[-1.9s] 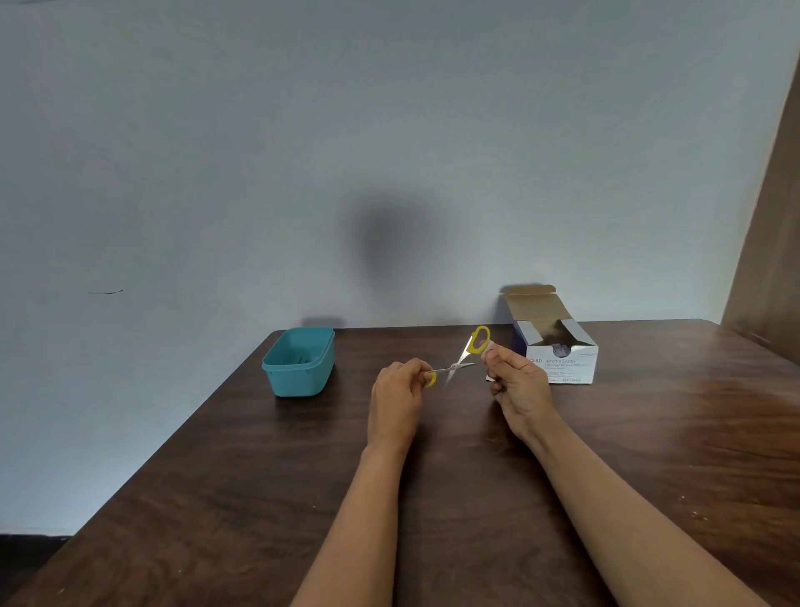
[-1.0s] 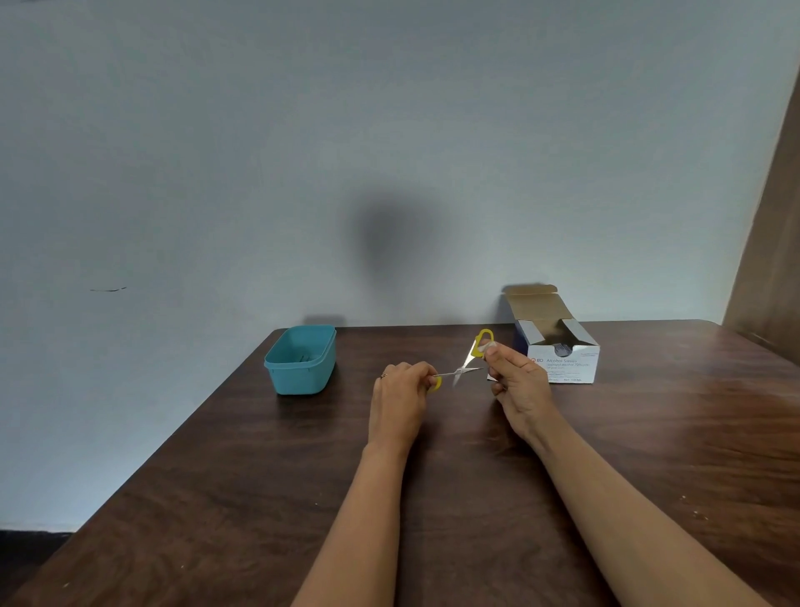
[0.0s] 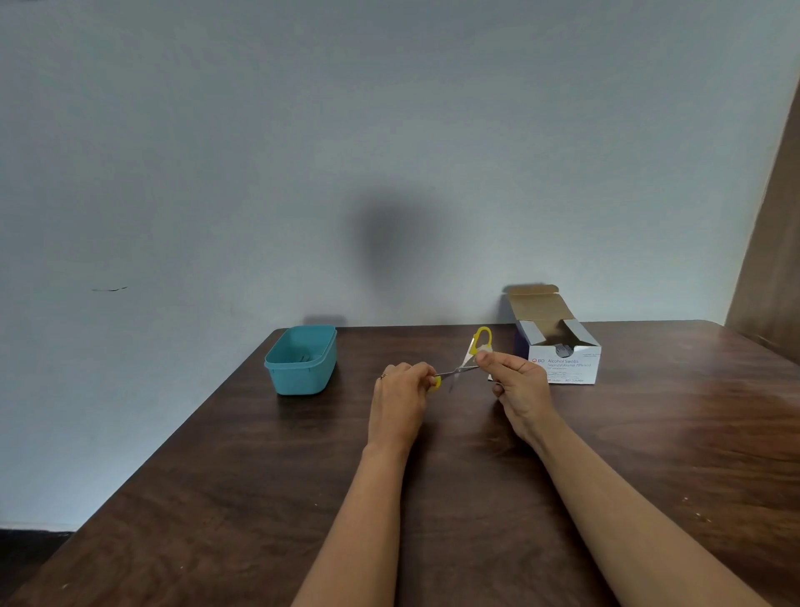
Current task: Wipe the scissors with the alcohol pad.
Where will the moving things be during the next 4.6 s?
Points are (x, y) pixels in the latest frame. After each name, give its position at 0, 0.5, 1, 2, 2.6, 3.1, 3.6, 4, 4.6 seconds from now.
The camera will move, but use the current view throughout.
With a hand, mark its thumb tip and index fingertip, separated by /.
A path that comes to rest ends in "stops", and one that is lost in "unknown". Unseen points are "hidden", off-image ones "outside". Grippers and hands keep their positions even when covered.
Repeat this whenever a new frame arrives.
yellow-handled scissors: (460, 369) (455, 379) (454, 378) (462, 361) (448, 373) (443, 372) (432, 338) (420, 343) (429, 330)
small white alcohol pad: (482, 350) (470, 355) (467, 377) (478, 336) (487, 357) (488, 359) (467, 350) (448, 360) (443, 368)
left hand: (428, 372)/(436, 372) (440, 379)/(443, 378) (439, 378)/(444, 381) (427, 371)/(437, 375) (412, 369)/(415, 364) (412, 364)/(397, 353) (437, 357)/(455, 372) (438, 358)/(445, 367) (434, 361)/(434, 366)
right hand: (475, 356)/(476, 357) (463, 361)/(463, 359) (463, 382)/(466, 383) (474, 338)/(469, 338) (482, 356)/(477, 362) (482, 353)/(478, 367) (462, 354)/(461, 353) (444, 363)/(438, 362) (438, 370)/(430, 375)

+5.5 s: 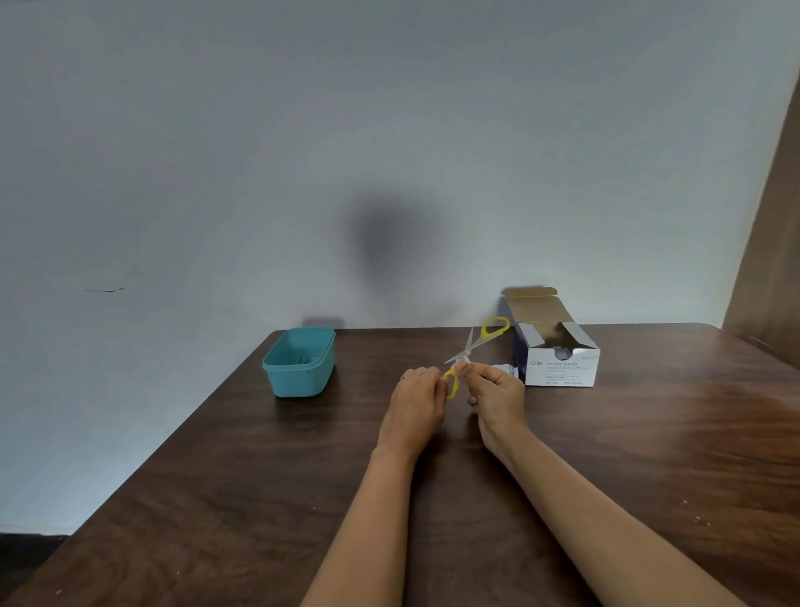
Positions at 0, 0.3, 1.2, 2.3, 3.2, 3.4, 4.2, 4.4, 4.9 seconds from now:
small white alcohol pad: (461, 363) (474, 359) (474, 352) (470, 348) (482, 338) (491, 334) (505, 332) (506, 331) (498, 333)
left hand: (440, 376)/(437, 395) (458, 378)/(445, 401) (454, 375)/(442, 400) (444, 370)/(434, 397) stops
right hand: (456, 362)/(455, 366) (472, 354)/(469, 359) (469, 349)/(471, 359) (465, 345)/(470, 353) (480, 335)/(481, 340) (487, 333)/(488, 337) (497, 336)/(501, 338) (497, 332)/(500, 336) (497, 329)/(499, 339)

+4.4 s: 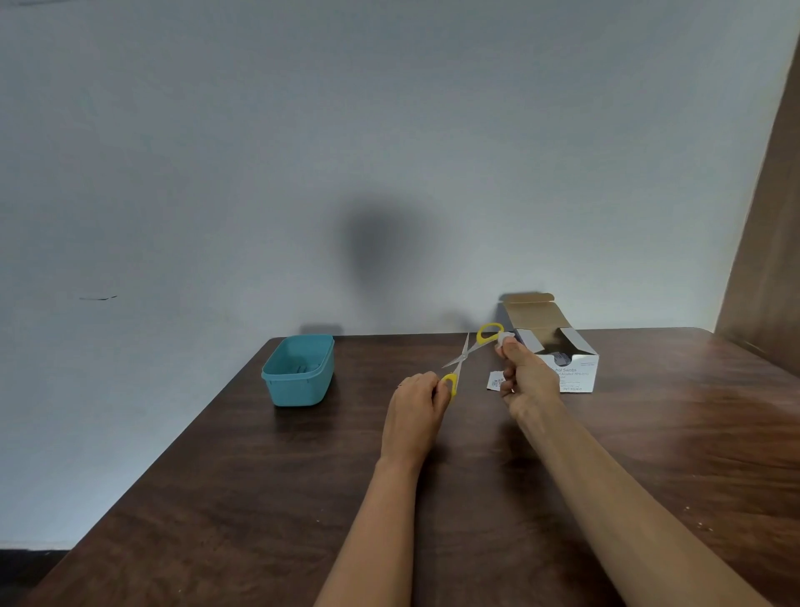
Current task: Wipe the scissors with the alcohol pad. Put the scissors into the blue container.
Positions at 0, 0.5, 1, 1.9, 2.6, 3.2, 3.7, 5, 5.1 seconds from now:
yellow-handled scissors: (464, 355) (470, 360) (467, 362) (467, 361) (464, 358) (439, 368) (455, 376) (294, 347) (298, 357)
small white alcohol pad: (506, 338) (498, 341) (496, 341) (492, 341) (498, 331) (450, 393) (455, 370) (399, 381) (394, 385)
left hand: (446, 378)/(434, 403) (447, 383)/(436, 407) (453, 383)/(441, 409) (450, 384)/(438, 408) (442, 380)/(432, 408) (426, 379)/(427, 406) (437, 381)/(434, 405) (267, 336)/(262, 336) (272, 341)/(268, 340)
right hand: (497, 339)/(500, 343) (497, 337)/(500, 347) (473, 346)/(481, 365) (490, 339)/(495, 352) (495, 326)/(497, 337) (448, 387)/(454, 394) (447, 359)/(455, 368) (402, 373)/(400, 386) (399, 374)/(398, 390)

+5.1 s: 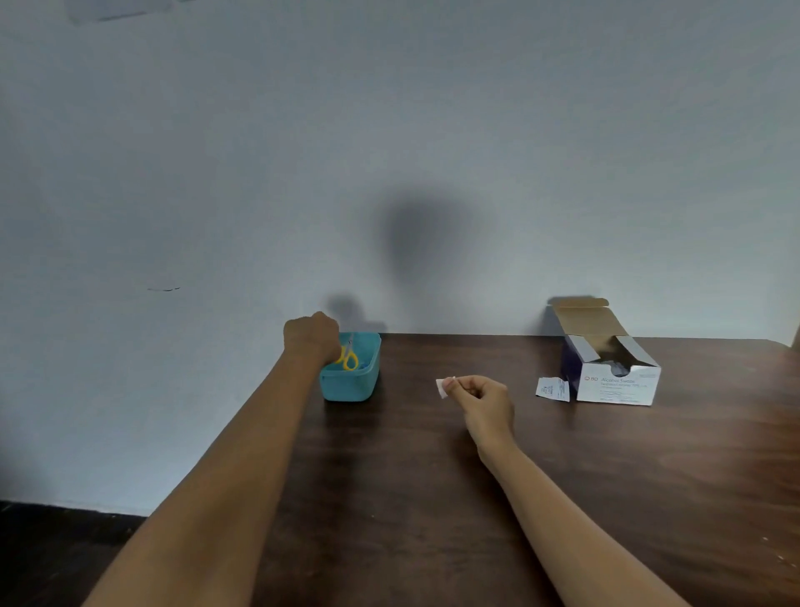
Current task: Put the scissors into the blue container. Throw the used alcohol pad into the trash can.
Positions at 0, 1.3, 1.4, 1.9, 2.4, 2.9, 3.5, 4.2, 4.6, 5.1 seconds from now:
small white alcohol pad: (444, 387) (528, 375) (549, 376) (574, 382) (573, 381) (540, 397) hidden hidden hidden hidden
torn white pad wrapper: (552, 389) (552, 389) (552, 389) (558, 386) (553, 375) (542, 400) (542, 396) (554, 410) stops
left hand: (325, 338)/(321, 336) (480, 337)/(471, 350) (506, 358)/(497, 366) (551, 385)/(536, 387) (538, 387)/(530, 384) (527, 401)/(541, 406) (532, 398)/(538, 396) (541, 411)/(544, 402) (536, 401)/(545, 406) (543, 408)/(535, 407)
right hand: (448, 377)/(447, 392) (531, 368)/(528, 372) (553, 369)/(548, 377) (567, 388)/(570, 379) (563, 386)/(575, 393) (541, 404)/(539, 395) (546, 397)/(548, 383) (554, 406)/(552, 400) (552, 406)/(550, 404) (545, 403)/(539, 395)

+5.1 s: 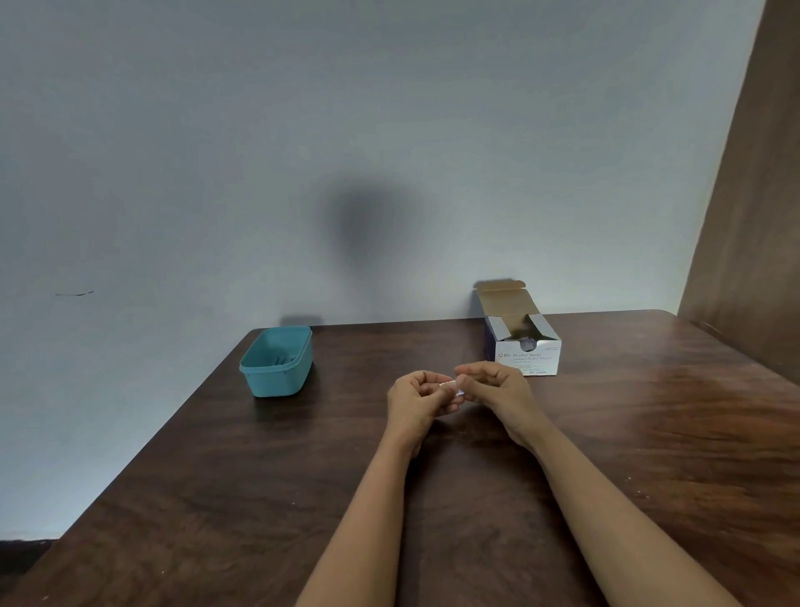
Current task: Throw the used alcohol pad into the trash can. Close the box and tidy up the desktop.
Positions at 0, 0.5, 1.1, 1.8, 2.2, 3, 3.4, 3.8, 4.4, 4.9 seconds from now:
torn white pad wrapper: (454, 389) (461, 392) (463, 389) (755, 542) outside hidden hidden hidden hidden hidden
left hand: (458, 385)/(452, 385) (454, 388)/(455, 387) (453, 389)/(452, 390) (716, 516)/(708, 529) outside outside outside (771, 469)/(777, 487) (509, 379)/(498, 375) (504, 353)/(471, 335)
right hand: (460, 381)/(456, 373) (460, 386)/(458, 380) (494, 366)/(477, 369) (724, 498)/(721, 493) outside outside outside outside (598, 352)/(591, 349) (565, 326)/(559, 327)

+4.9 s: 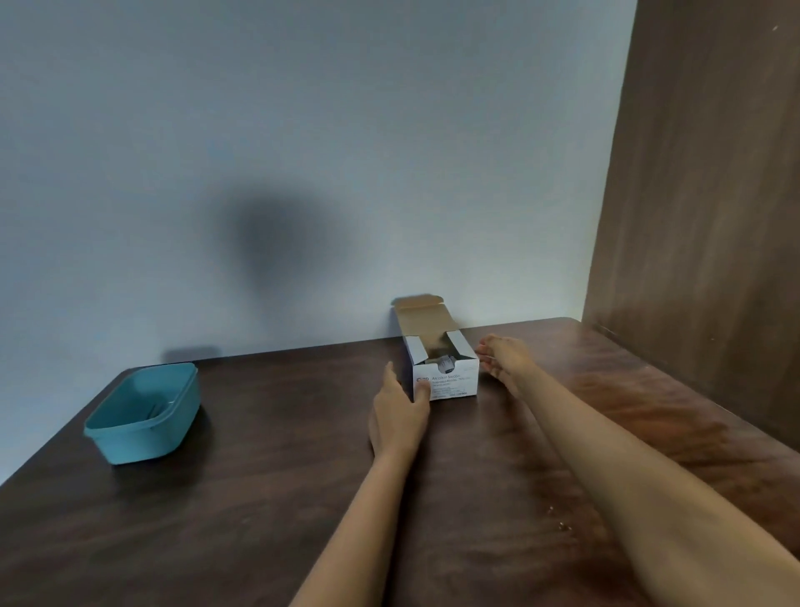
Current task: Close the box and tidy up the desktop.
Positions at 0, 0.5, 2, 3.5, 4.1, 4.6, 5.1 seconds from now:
teal plastic container: (145, 413) (145, 413) (145, 413) (154, 400) (198, 392) (234, 393) (230, 394)
left hand: (421, 378)/(387, 359) (419, 379)/(405, 363) (430, 393)/(419, 359) (178, 425)/(92, 428) (196, 407)/(191, 410) (218, 413)/(213, 412) (219, 414)/(213, 414)
right hand: (483, 342)/(477, 343) (478, 304)/(452, 322) (460, 336)/(451, 337) (426, 405)/(426, 352) (425, 398)/(426, 347) (415, 394)/(422, 348) (413, 398)/(421, 347)

